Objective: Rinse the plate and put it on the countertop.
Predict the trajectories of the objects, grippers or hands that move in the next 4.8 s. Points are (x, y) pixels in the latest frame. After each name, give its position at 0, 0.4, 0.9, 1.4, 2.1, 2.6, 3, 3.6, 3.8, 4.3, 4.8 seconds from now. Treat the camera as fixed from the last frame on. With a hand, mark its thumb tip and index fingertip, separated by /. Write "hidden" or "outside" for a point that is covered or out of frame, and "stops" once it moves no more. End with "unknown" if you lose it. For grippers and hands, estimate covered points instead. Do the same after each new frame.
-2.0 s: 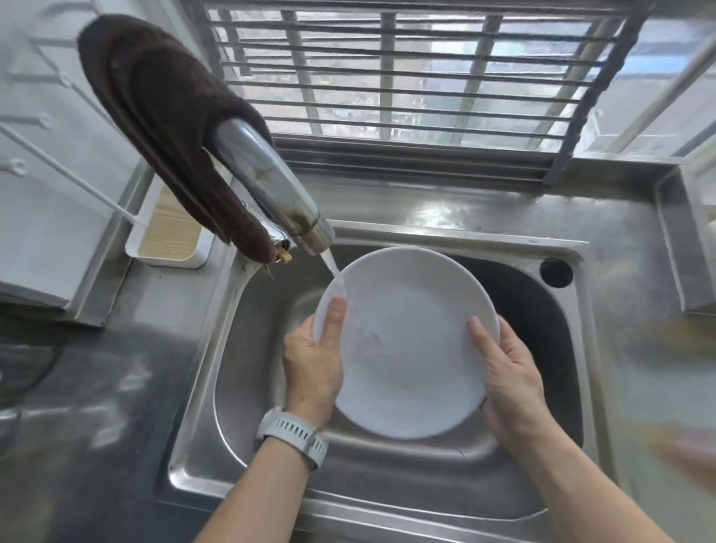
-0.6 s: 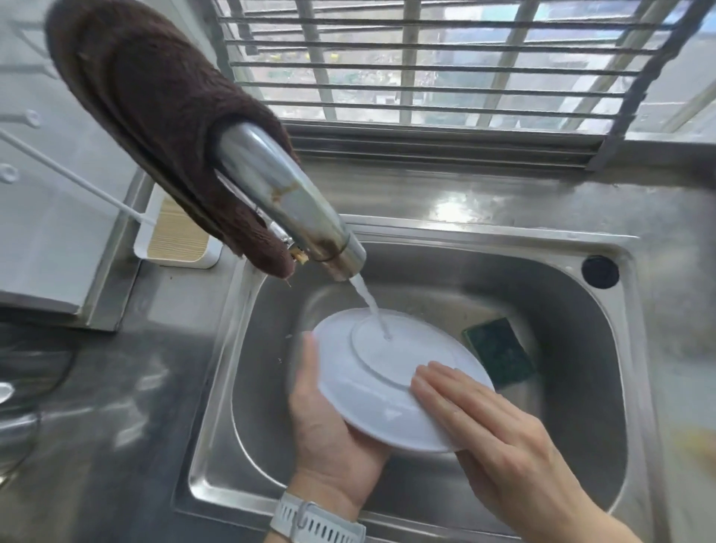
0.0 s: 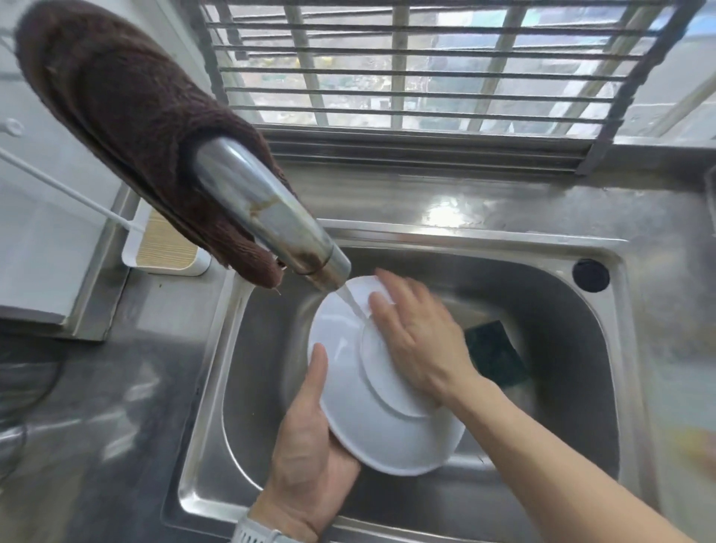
white round plate: (386, 376) (391, 336) (358, 334) (380, 357) (381, 373) (365, 353) (362, 383) (445, 355) (481, 377) (551, 455) (626, 477)
left hand: (327, 348)/(377, 335) (310, 305)/(337, 315) (372, 376)/(335, 321) (300, 340)/(315, 340) (288, 330)/(365, 329) (319, 355)/(331, 350) (280, 359)/(298, 363) (346, 371)/(342, 367) (366, 393)/(361, 390) (412, 450)/(403, 438) (449, 455)/(432, 429)
right hand: (379, 297)/(379, 271) (443, 298)/(455, 312) (430, 286)/(410, 302) (438, 288)/(438, 322) (442, 422)/(413, 420) (434, 336)/(425, 320) (427, 354)/(415, 360) (538, 351)/(530, 358) (588, 379)/(575, 380) (681, 496)/(669, 462) outside

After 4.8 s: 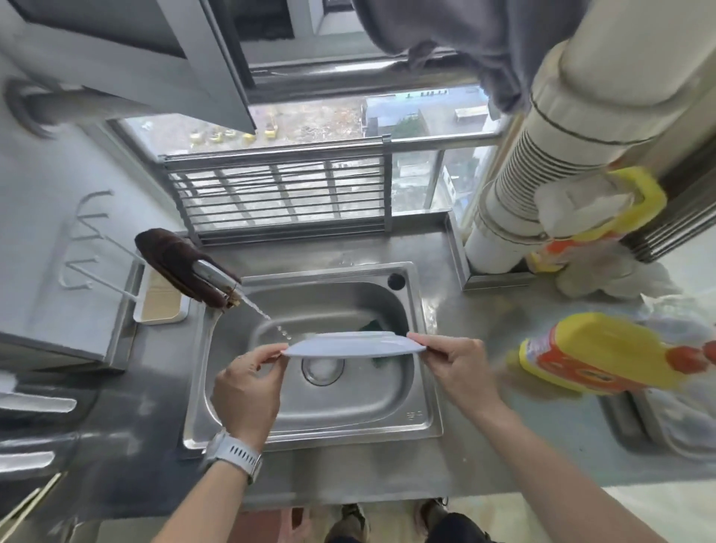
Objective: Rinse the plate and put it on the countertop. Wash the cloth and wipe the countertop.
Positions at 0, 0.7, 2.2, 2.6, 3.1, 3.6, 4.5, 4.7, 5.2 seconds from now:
white round plate: (354, 345) (446, 369) (504, 380) stops
yellow dish soap pump bottle: (599, 355) (599, 355) (599, 355) (599, 355) (599, 355) (607, 328) (421, 220) (432, 217) (435, 204)
left hand: (291, 349)/(286, 344) (384, 371)/(386, 358) (421, 394)/(414, 395) (337, 404)/(334, 407) (653, 286)/(661, 264) (645, 285)/(663, 265) (429, 174)/(418, 164) (431, 185)/(431, 182) (444, 189)/(438, 172)
right hand: (417, 350)/(413, 335) (513, 360)/(514, 355) (510, 394)/(518, 388) (381, 396)/(384, 384) outside (691, 302)/(674, 294) (442, 161)/(440, 165) (444, 162)/(445, 163) (448, 161)/(452, 161)

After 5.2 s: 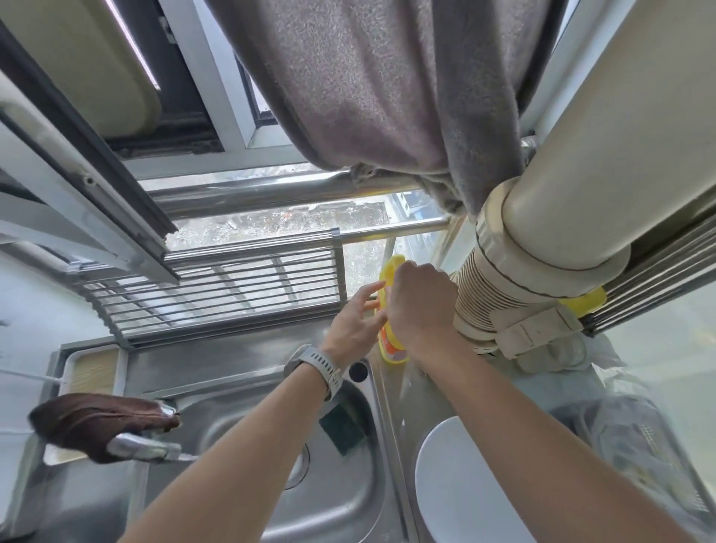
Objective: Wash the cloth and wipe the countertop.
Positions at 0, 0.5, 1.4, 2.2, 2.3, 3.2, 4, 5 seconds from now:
dark brown cloth: (95, 422) (95, 422) (95, 422) (95, 422) (95, 422) (87, 517) (233, 465) (234, 475)
green scouring sponge: (342, 428) (342, 428) (318, 336) (343, 335) stops
left hand: (398, 305)/(391, 282) (311, 469)/(312, 460) (274, 487)/(270, 485) (177, 498)/(190, 495) (135, 486)/(161, 482) outside (224, 492)/(199, 463) (220, 443)/(234, 426)
right hand: (399, 279)/(404, 278) (339, 472)/(347, 458) (333, 352)/(319, 332) (217, 414)/(223, 422) (185, 395)/(192, 415) (204, 423)/(196, 402) (237, 463)/(232, 441) (219, 462)/(198, 505)

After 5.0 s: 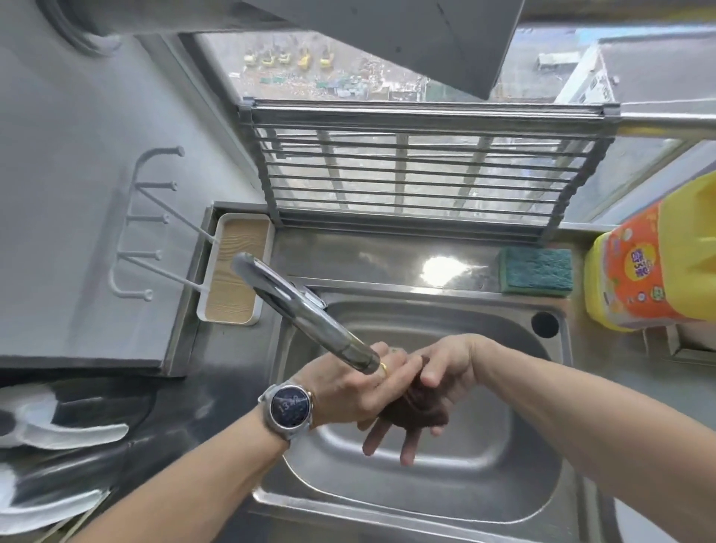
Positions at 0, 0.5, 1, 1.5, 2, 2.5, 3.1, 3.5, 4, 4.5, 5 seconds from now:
white round plate: (643, 526) (643, 526) (643, 526) (643, 526) (643, 526) (643, 526) (643, 526) outside hidden hidden hidden
dark brown cloth: (412, 403) (382, 396) (388, 396) (388, 394) (443, 454) (465, 469) (593, 359) (616, 367) hidden hidden hidden
left hand: (393, 359)/(411, 345) (373, 394)/(374, 390) (397, 427)/(392, 414) (402, 427)/(393, 425) (413, 485)/(394, 441) (428, 456)/(424, 440) (580, 390)/(574, 345) (607, 390)/(612, 358) unknown
right hand: (415, 388)/(359, 419) (384, 397)/(385, 385) (393, 406)/(403, 394) (393, 397)/(402, 397) (457, 459)/(447, 430) (494, 478)/(509, 459) (686, 398)/(687, 378) outside unknown

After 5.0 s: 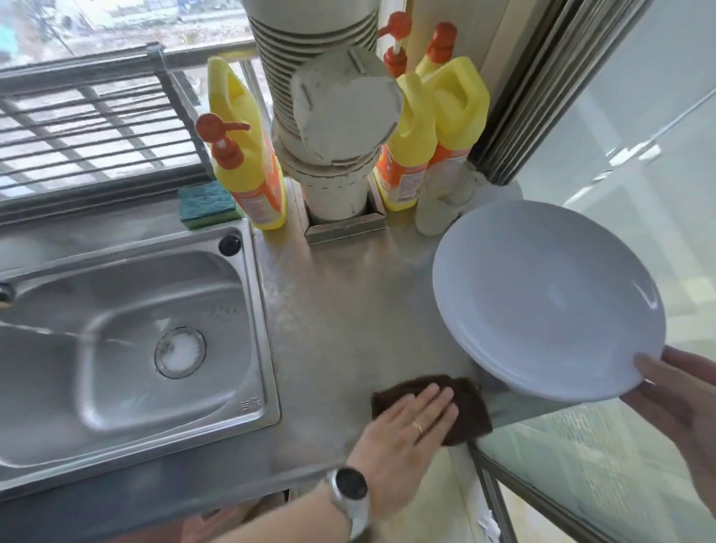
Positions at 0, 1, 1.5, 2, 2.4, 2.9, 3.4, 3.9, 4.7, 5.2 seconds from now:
dark brown cloth: hidden (332, 412) (306, 394) (276, 427) (145, 470) outside (185, 444) (106, 470) outside outside

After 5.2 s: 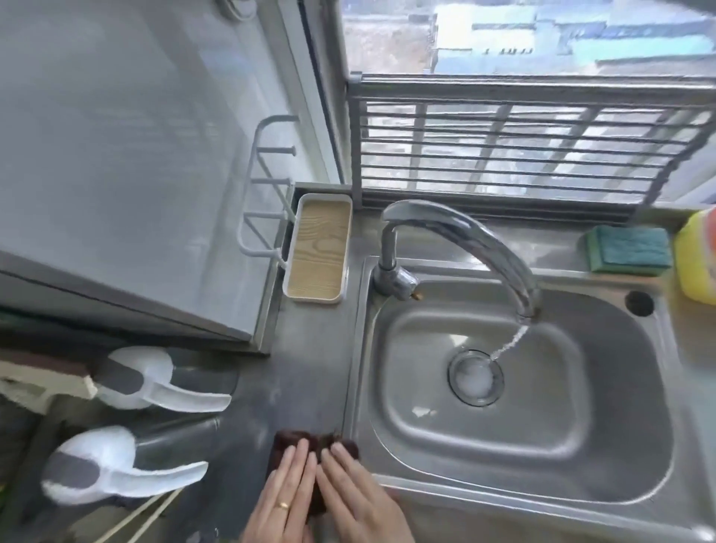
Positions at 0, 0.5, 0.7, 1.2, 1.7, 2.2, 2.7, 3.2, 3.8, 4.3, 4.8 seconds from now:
dark brown cloth: (313, 459) (539, 498) (637, 441) (484, 165) (399, 226) (575, 253) (600, 269) (668, 299) (648, 309) (635, 482) (441, 451)
green scouring sponge: (629, 250) (629, 250) (629, 250) (629, 250) (629, 250) (642, 245) (645, 245) (651, 249) (636, 240) stops
left hand: (294, 481)/(300, 438) (488, 437)/(501, 431) (583, 450)/(599, 425) (452, 140)/(468, 139) (557, 187)/(490, 234) (542, 196)/(496, 247) (548, 204)/(500, 248) (526, 210)/(479, 252) (464, 225)/(440, 243) (545, 203)/(504, 212) (384, 416)/(381, 400)
right hand: (321, 478)/(304, 454) (543, 514)/(547, 478) (654, 452)/(646, 429) (508, 161)/(493, 158) (394, 245)/(381, 221) (544, 277)/(569, 224) (629, 286)/(588, 255) (708, 322)/(675, 281) (697, 330)/(642, 296) (588, 496)/(592, 499) (436, 458)/(437, 463)

